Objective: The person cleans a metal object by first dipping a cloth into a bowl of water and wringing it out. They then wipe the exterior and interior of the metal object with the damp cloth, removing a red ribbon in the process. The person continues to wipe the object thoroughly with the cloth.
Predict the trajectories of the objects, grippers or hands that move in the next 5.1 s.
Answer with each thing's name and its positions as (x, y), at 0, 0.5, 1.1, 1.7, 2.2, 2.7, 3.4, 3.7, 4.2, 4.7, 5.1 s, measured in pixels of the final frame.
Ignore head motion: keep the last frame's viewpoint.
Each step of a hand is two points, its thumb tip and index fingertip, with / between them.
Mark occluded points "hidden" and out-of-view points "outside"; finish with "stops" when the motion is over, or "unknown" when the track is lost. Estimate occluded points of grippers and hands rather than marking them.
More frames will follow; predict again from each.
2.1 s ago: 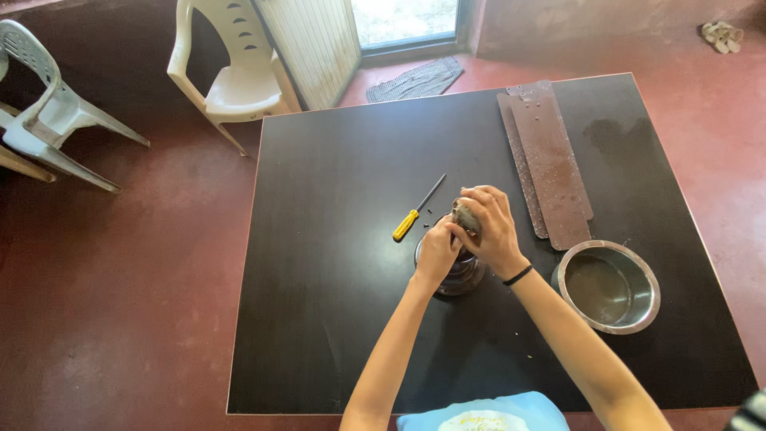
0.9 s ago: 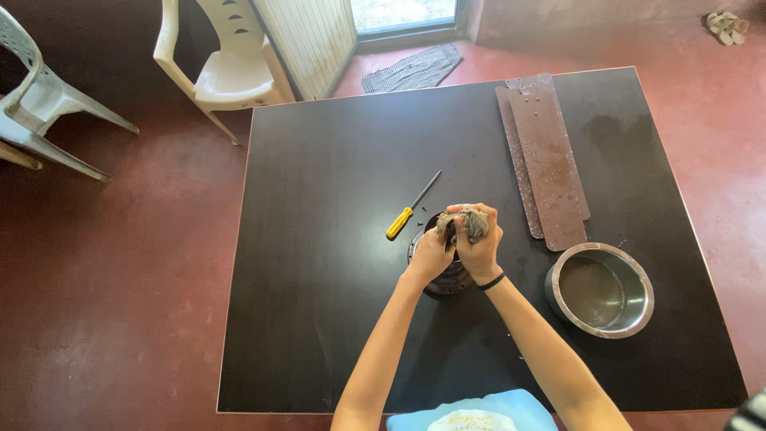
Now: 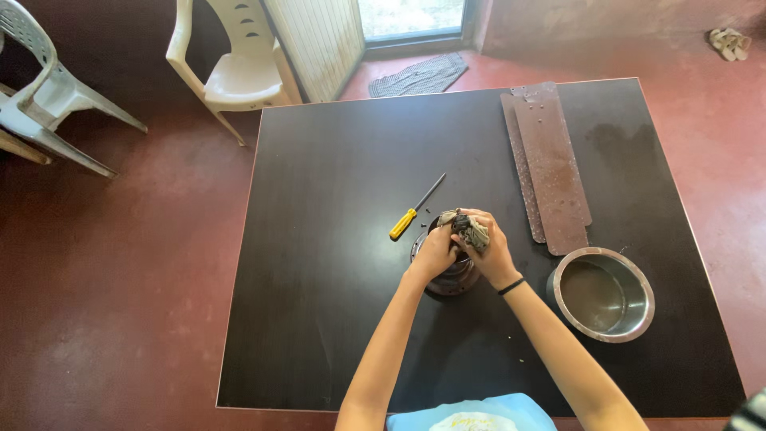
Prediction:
grey cleaning cloth: (473, 231) (469, 226) (520, 215) (472, 226) (508, 237) (492, 265) stops
red ribbon: hidden hidden (467, 215) (467, 215) (467, 215) (465, 218) (430, 207) (420, 207) (415, 220) (469, 233) (476, 259)
left hand: (454, 243)/(459, 226) (450, 240)/(453, 211) (457, 256)/(456, 206) (450, 242)/(451, 215) (463, 235)/(455, 215) (462, 239)/(458, 220) (433, 213)/(437, 208) (427, 202)/(428, 204) (409, 200)/(410, 205) (472, 235)/(472, 225) (451, 240)/(474, 206)
right hand: (453, 237)/(471, 216) (451, 235)/(463, 211) (548, 200)/(521, 200) (464, 226)/(469, 212) (498, 235)/(516, 228) (465, 227)/(462, 207) (439, 204)/(432, 193) (444, 226)/(441, 210) (455, 214)/(455, 200) (456, 232)/(455, 221) (465, 250)/(462, 240)

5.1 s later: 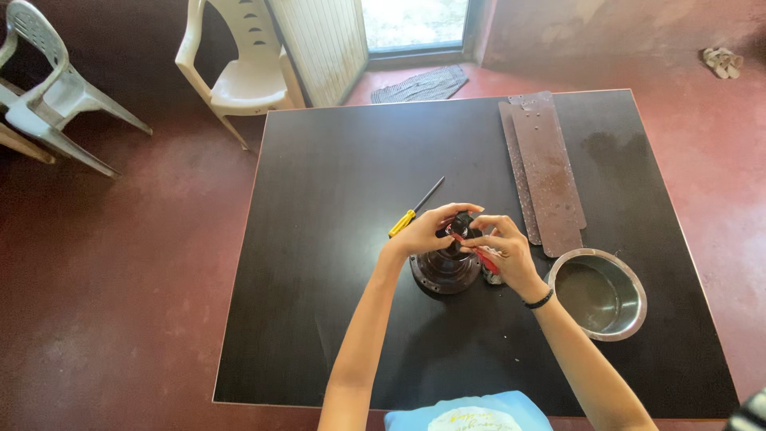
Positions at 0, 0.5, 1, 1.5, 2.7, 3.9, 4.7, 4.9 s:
red ribbon: (481, 255) (511, 216) (421, 176) (439, 207) (449, 173) (431, 212) (446, 210) (477, 194)
dark brown metal fan motor housing: (446, 256) (449, 254) (448, 250) (450, 259) (452, 252) (455, 253) (461, 258) (465, 255)
left hand: (456, 241)/(480, 209) (465, 230)/(475, 215) (431, 205)/(436, 196) (453, 239)/(456, 232) (473, 224)/(479, 203) (441, 224)/(439, 228) (467, 233)/(463, 230) (485, 232)/(482, 220)
right hand: (470, 252)/(467, 242) (521, 207)/(519, 211) (443, 202)/(451, 158) (468, 251)/(471, 228) (450, 165)/(444, 171) (457, 216)/(466, 204) (468, 223)/(467, 203) (480, 238)/(486, 220)

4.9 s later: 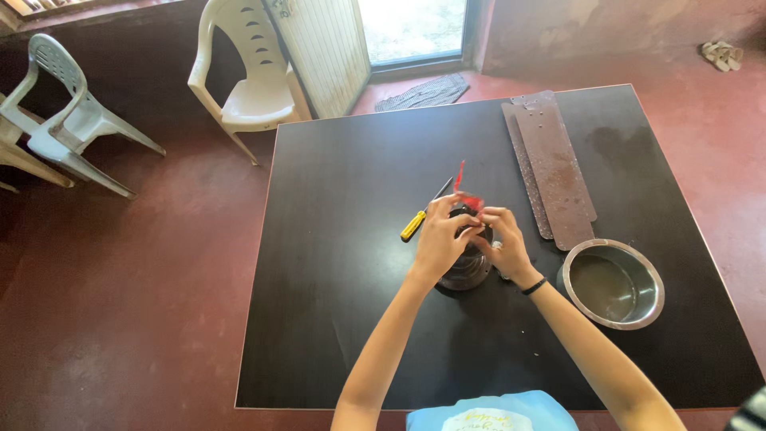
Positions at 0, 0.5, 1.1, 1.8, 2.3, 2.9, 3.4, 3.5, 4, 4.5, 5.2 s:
red ribbon: (464, 192) (508, 193) (441, 186) (416, 221) (400, 227) (377, 253) (357, 276) (355, 278) (349, 280) (341, 281) (341, 281)
dark brown metal fan motor housing: (463, 254) (456, 253) (454, 257) (454, 258) (457, 258) (447, 262) (447, 253) (447, 253) (447, 253) (447, 253) (455, 254)
left hand: (480, 230)/(476, 219) (472, 221)/(475, 202) (446, 227)/(444, 209) (438, 227)/(439, 226) (408, 223)/(409, 225) (379, 256)/(378, 256) (349, 282)/(349, 276) (348, 282)/(346, 275) (338, 278)/(332, 270) (403, 241)/(406, 233) (469, 278)/(428, 220)
right hand: (476, 237)/(480, 219) (500, 192)/(491, 194) (444, 192)/(437, 196) (448, 211)/(452, 223) (462, 199)/(461, 218) (449, 221)/(450, 213) (364, 270)/(366, 268) (363, 274)/(366, 273) (369, 274)/(372, 273) (434, 238)/(430, 233) (491, 286)/(489, 258)

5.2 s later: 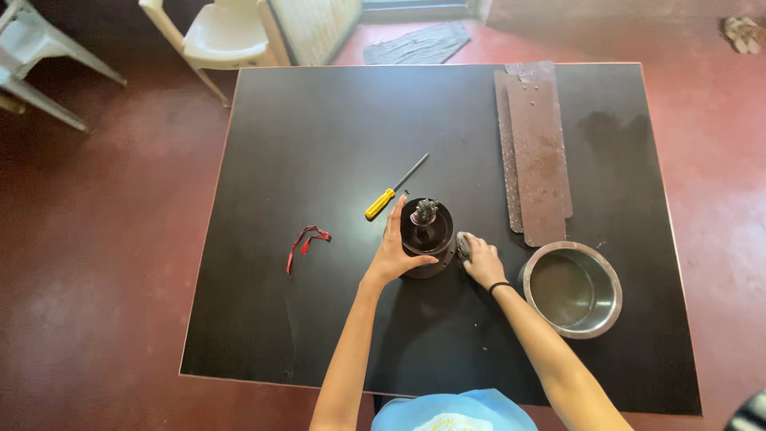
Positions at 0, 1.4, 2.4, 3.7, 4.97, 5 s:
grey cleaning cloth: (464, 247) (453, 207) (444, 210) (468, 211) (445, 216) (445, 218)
dark brown metal fan motor housing: (425, 236) (431, 249) (428, 247) (426, 248) (420, 250) (421, 251)
left hand: (438, 262)/(400, 195) (437, 202)/(450, 172) (442, 219)/(447, 190) (436, 236)/(429, 182) (441, 226)/(433, 194) (440, 232)/(433, 191)
right hand: (465, 262)/(467, 233) (464, 202)/(457, 189) (448, 214)/(458, 190) (474, 207)/(483, 186) (431, 231)/(450, 206) (429, 232)/(450, 207)

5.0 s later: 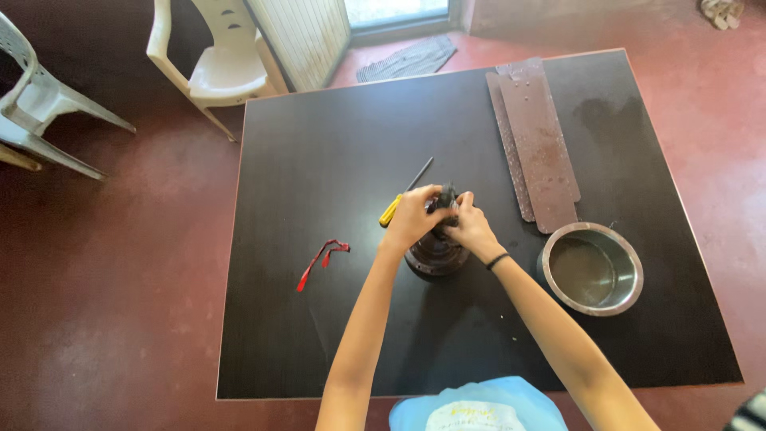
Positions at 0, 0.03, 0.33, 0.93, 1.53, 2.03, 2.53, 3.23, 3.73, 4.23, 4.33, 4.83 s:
grey cleaning cloth: (456, 210) (456, 211) (461, 231) (459, 239) (465, 208) (464, 255) (446, 242) (450, 196) (490, 226) (477, 206) (477, 202) (465, 217)
dark brown metal fan motor housing: (437, 239) (437, 240) (442, 243) (441, 241) (445, 241) (444, 239) (444, 236) (447, 238) (445, 233) (441, 224) stops
left hand: (455, 216)/(444, 187) (454, 221)/(444, 184) (452, 262)/(427, 197) (461, 261)/(444, 205) (464, 259)/(443, 207) (463, 259)/(451, 206) (460, 249)/(438, 203) (455, 248)/(443, 199) (454, 244)/(445, 193) (452, 231)/(419, 183) (454, 231)/(417, 181) (446, 226)/(416, 185)
right hand: (443, 226)/(460, 201) (442, 227)/(460, 202) (449, 231)/(471, 215) (453, 247)/(458, 241) (472, 232)/(456, 226) (466, 246)/(458, 237) (446, 253)/(443, 233) (470, 215)/(461, 214) (496, 216)/(481, 217) (481, 207)/(478, 187) (473, 210)/(477, 190) (452, 236)/(461, 218)

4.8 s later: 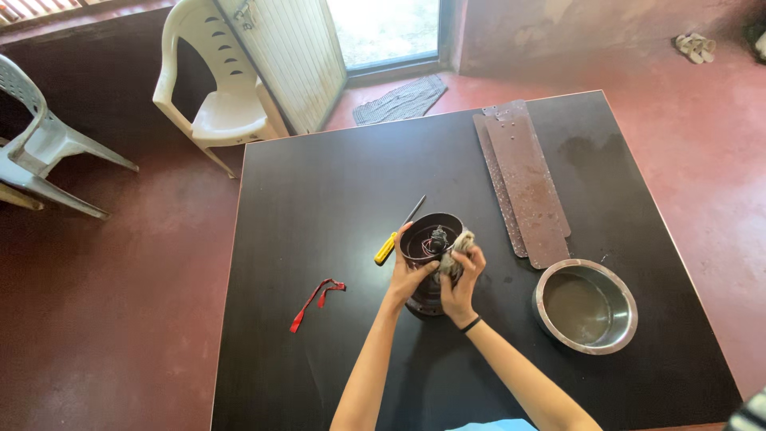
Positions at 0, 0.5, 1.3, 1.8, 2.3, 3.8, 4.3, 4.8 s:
grey cleaning cloth: (457, 254) (452, 217) (414, 222) (403, 244) (430, 261) (470, 219) (477, 288) (505, 250)
left hand: (439, 264)/(408, 223) (426, 267)/(404, 216) (395, 213)/(394, 208) (382, 219)/(401, 217) (401, 239)/(412, 232) (439, 294)/(417, 230) (457, 280)/(433, 233) (456, 286)/(437, 238)
right hand: (446, 273)/(454, 256) (458, 215)/(445, 210) (444, 238)/(448, 218) (449, 230)/(444, 224) (472, 222)/(469, 217) (477, 225)/(471, 199) (466, 271)/(459, 261) (464, 262)/(461, 261)

